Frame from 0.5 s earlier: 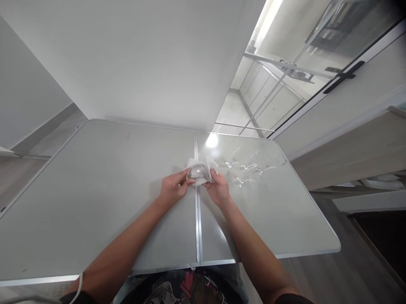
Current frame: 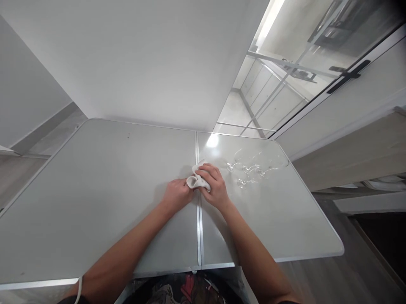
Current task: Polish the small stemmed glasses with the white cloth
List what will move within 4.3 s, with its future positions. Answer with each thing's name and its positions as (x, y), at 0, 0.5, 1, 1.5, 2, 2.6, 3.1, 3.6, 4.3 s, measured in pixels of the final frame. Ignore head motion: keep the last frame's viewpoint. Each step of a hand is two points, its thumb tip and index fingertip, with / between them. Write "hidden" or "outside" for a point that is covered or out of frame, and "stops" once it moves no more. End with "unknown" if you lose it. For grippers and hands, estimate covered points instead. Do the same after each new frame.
white cloth: (197, 180) (198, 173) (206, 174) (201, 172) (196, 183) (203, 201) (223, 204) (272, 208) (277, 222)
small clear stemmed glass: (201, 177) (203, 179) (206, 182) (194, 172) (185, 168) (192, 169) (225, 179) (278, 185) (267, 181)
left hand: (193, 184)/(193, 185) (195, 182)/(194, 188) (199, 191)/(199, 184) (195, 179)/(194, 188) (187, 173)/(186, 165) (194, 178)/(189, 163) (194, 178)/(191, 184) (196, 181)/(187, 189) (193, 180)/(178, 184)
right hand: (201, 182)/(196, 171) (202, 182)/(198, 168) (215, 169)/(206, 170) (198, 179)/(196, 169) (199, 185)/(193, 176) (193, 185)/(192, 180) (212, 182)/(210, 180) (268, 186)/(268, 184) (267, 196)/(269, 200)

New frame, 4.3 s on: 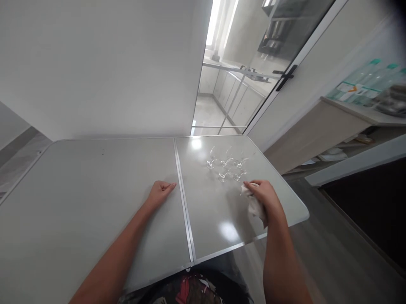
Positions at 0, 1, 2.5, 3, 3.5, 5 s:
white cloth: (254, 205) (174, 195) (181, 198) (181, 198) (181, 198) (219, 201)
left hand: (176, 185)/(161, 192) (171, 179)/(165, 189) (174, 176)/(170, 187) unknown
right hand: (243, 184)/(246, 188) (174, 174)/(174, 178) (175, 176)/(180, 184) (175, 176)/(179, 184) (175, 176)/(179, 185) (222, 176)/(225, 175)

